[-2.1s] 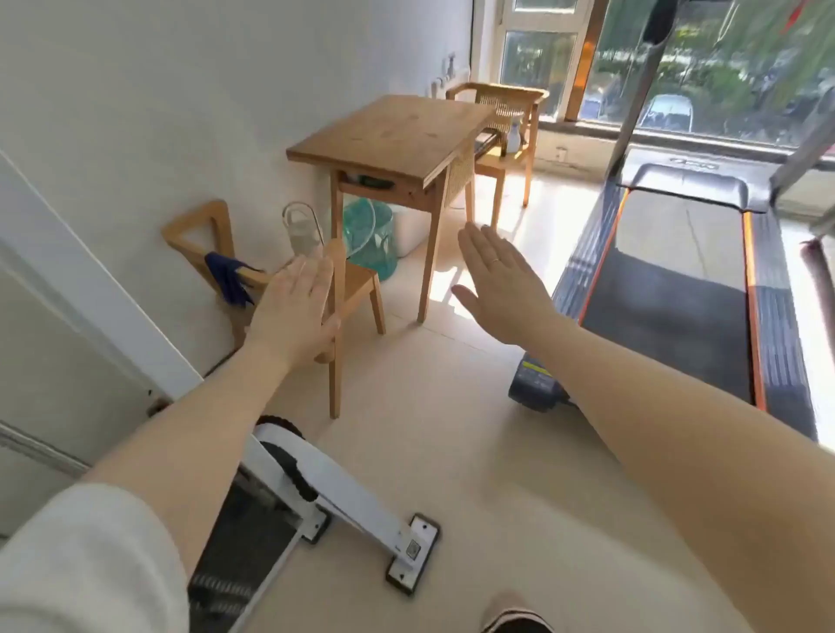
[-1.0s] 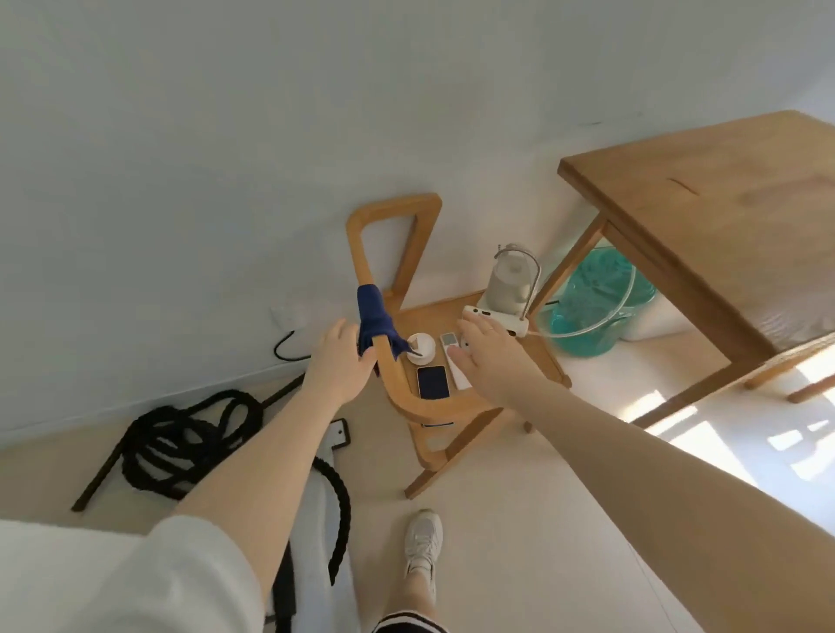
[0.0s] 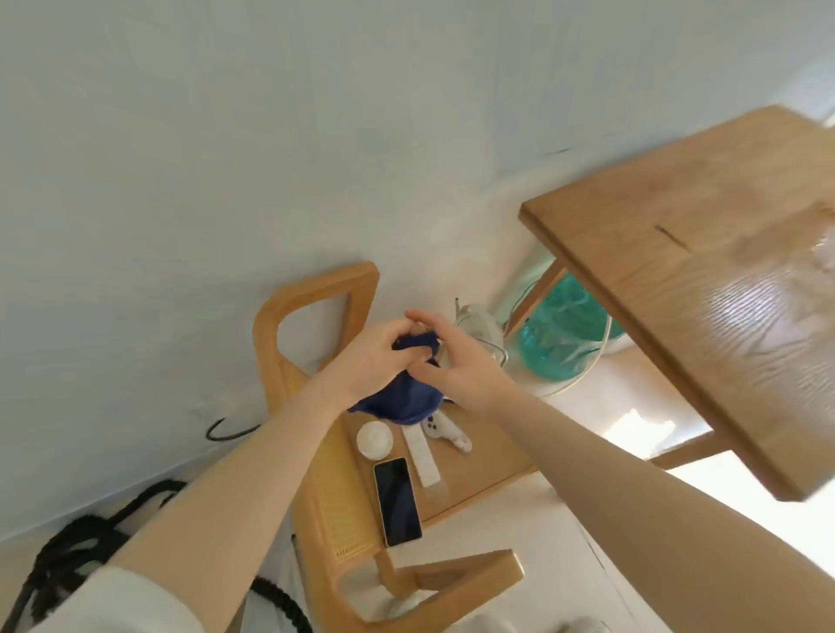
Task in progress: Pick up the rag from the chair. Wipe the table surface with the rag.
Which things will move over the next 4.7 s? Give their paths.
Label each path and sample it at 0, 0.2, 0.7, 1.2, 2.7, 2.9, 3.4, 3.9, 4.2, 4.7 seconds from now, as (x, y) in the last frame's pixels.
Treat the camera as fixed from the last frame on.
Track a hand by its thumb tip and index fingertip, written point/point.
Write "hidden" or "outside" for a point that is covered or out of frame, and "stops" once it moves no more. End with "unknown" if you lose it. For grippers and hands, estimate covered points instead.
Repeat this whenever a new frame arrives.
blue cloth rag: (402, 388) (572, 346) outside (801, 212) (599, 215) (575, 187) (624, 212) (628, 195) (624, 182) (664, 206)
left hand: (426, 349)/(434, 354) (593, 314)/(584, 318) outside (788, 173)/(794, 177) (644, 272)/(575, 230) (638, 272)/(570, 230) (642, 273)/(572, 231) (637, 270)/(582, 221) (664, 266)/(609, 225) (666, 270)/(602, 236)
right hand: (411, 361)/(405, 313) (581, 322)/(579, 313) outside (779, 229)/(783, 166) (609, 236)/(575, 239) (559, 199)/(538, 194) (642, 231)/(601, 236) (627, 209)/(592, 212) (613, 195)/(589, 194) (677, 218)/(634, 227)

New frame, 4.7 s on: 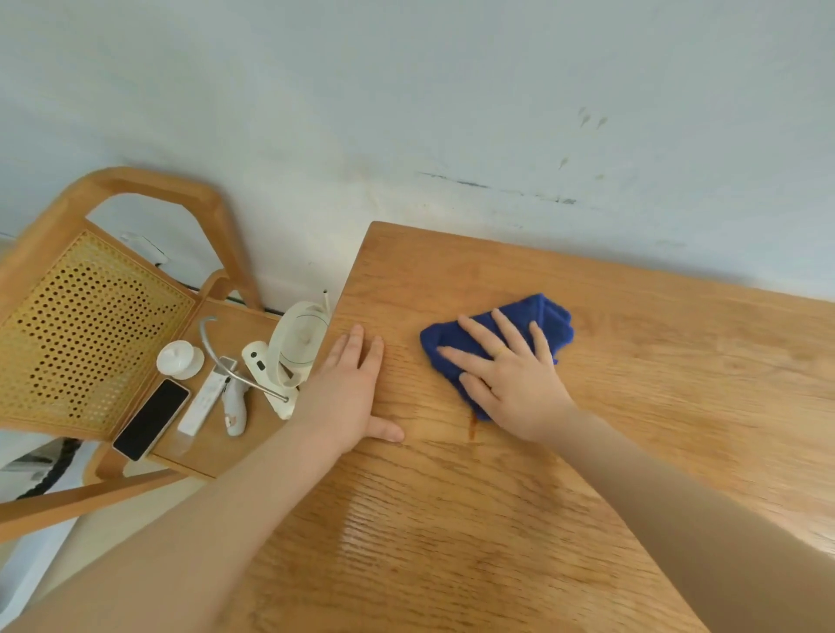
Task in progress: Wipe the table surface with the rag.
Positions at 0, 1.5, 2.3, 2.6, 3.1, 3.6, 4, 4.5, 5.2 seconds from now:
blue cloth rag: (497, 346) (557, 263) (592, 305) (611, 290) (604, 372) (604, 346) (640, 300) (684, 324) (724, 314)
left hand: (411, 427)/(381, 322) (428, 384)/(408, 320) (543, 433)/(473, 319) (544, 429)/(475, 317) (544, 431)/(473, 320) (538, 432)/(469, 319) (539, 430)/(471, 318) (561, 422)/(544, 335) (653, 470)/(603, 350)
right hand: (466, 372)/(437, 343) (514, 266)/(509, 246) (549, 326)/(536, 305) (558, 305)/(556, 280) (556, 394)/(549, 364) (558, 361)/(551, 337) (595, 302)/(586, 276) (631, 329)/(626, 300) (674, 320)/(653, 297)

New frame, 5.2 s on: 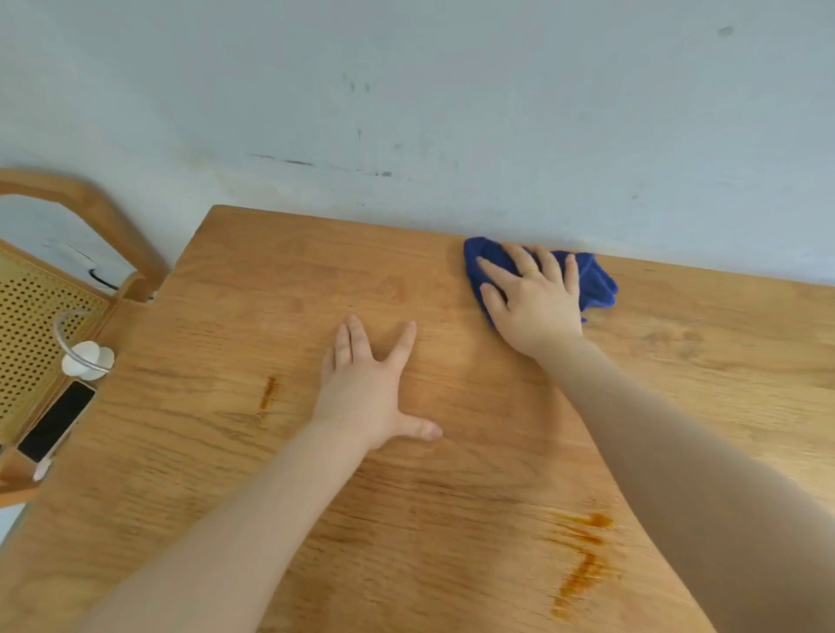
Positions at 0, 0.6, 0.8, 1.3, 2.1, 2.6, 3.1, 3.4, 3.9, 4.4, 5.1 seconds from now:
blue cloth rag: (535, 275) (521, 314) (548, 272) (529, 324) (586, 275) (612, 305) (613, 309) (624, 284) (645, 285) (696, 324) (684, 296)
left hand: (446, 430)/(410, 315) (447, 425)/(412, 313) (447, 426)/(413, 315) (450, 423)/(413, 315) (447, 426)/(410, 317) (545, 441)/(488, 328) (561, 443)/(485, 326) stops
right hand: (484, 284)/(478, 263) (475, 340)/(463, 310) (491, 271)/(492, 245) (477, 343)/(472, 309) (532, 280)/(532, 254) (557, 323)/(552, 294) (562, 327)/(552, 301) (570, 300)/(570, 273) (590, 296)/(588, 267) (632, 324)/(638, 295) (618, 288)/(616, 258)

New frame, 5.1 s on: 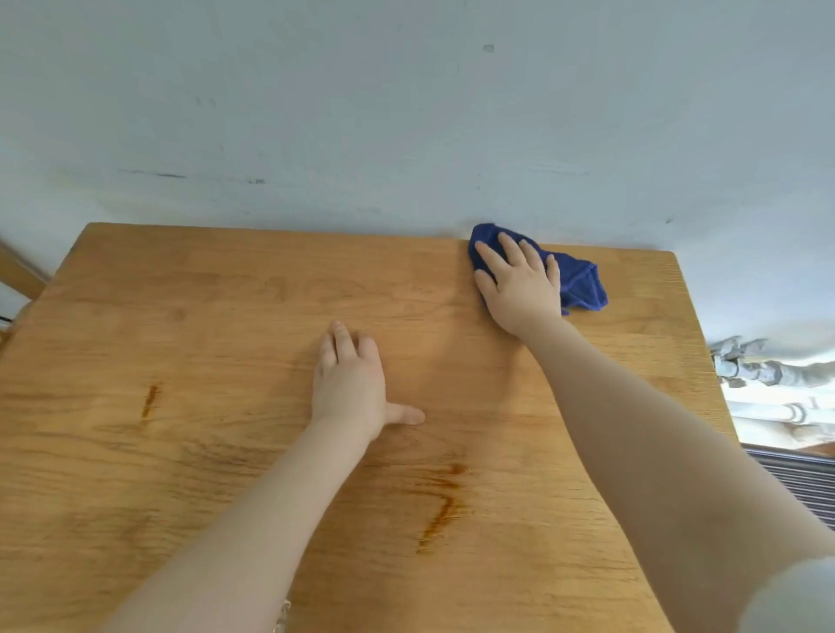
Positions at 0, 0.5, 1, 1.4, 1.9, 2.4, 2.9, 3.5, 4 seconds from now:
blue cloth rag: (532, 271) (537, 271) (568, 303) (616, 348) (656, 315) (665, 302) (667, 315) (678, 366) (667, 349)
left hand: (427, 413)/(360, 322) (427, 414)/(361, 323) (457, 403)/(415, 300) (595, 402)/(538, 315) (614, 434)/(552, 337) (613, 432)/(552, 334) (611, 431)/(551, 335) (611, 435)/(556, 348) (598, 480)/(562, 380)
right hand: (479, 270)/(478, 244) (485, 274)/(482, 248) (522, 320)/(504, 293) (576, 386)/(543, 350) (624, 338)/(588, 308) (654, 326)/(618, 296) (645, 340)/(621, 316) (640, 386)/(614, 350) (626, 363)/(599, 328)

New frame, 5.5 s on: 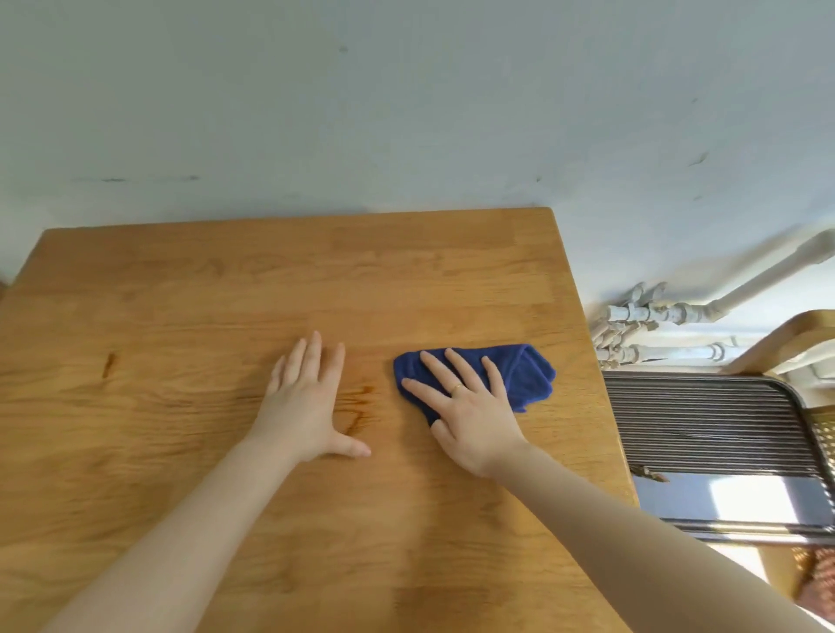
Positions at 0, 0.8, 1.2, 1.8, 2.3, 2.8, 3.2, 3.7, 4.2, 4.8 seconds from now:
blue cloth rag: (474, 378) (443, 308) (417, 382) (400, 393) (386, 402) (357, 365) (345, 315) (308, 328) (268, 360) (251, 362)
left hand: (375, 446)/(339, 332) (362, 451)/(322, 340) (358, 452)/(320, 341) (359, 447)/(280, 353) (332, 467)/(277, 366) (279, 447)/(269, 366) (227, 437)/(204, 338) (228, 438)/(207, 337) (227, 434)/(198, 331) (224, 429)/(159, 348)
right hand: (438, 417)/(402, 375) (402, 329)/(385, 297) (387, 425)/(354, 386) (373, 443)/(334, 410) (351, 456)/(316, 417) (312, 395)/(292, 360) (297, 331)/(286, 298) (264, 351)/(251, 317) (224, 398)/(212, 369) (207, 404)/(187, 377)

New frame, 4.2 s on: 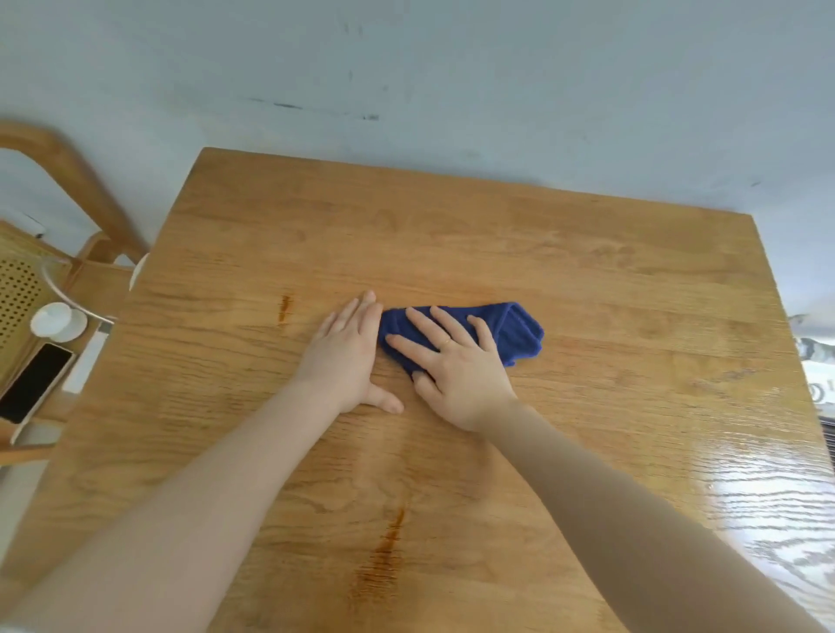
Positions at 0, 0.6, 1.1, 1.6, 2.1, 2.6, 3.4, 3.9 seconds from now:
blue cloth rag: (459, 334) (442, 332) (428, 341) (374, 335) (376, 310) (344, 271) (301, 331) (256, 313)
left hand: (406, 403)/(379, 288) (408, 398)/(340, 300) (390, 393)/(338, 304) (276, 394)/(239, 284) (268, 393)/(233, 291) (270, 390)/(223, 284) (263, 383)/(225, 284) (141, 411)/(129, 296)
right hand: (415, 367)/(391, 332) (402, 370)/(369, 337) (378, 383)/(354, 346) (319, 358)/(306, 313) (318, 319)/(317, 277) (289, 285)/(283, 248) (241, 371)/(225, 329) (195, 338)/(191, 296)

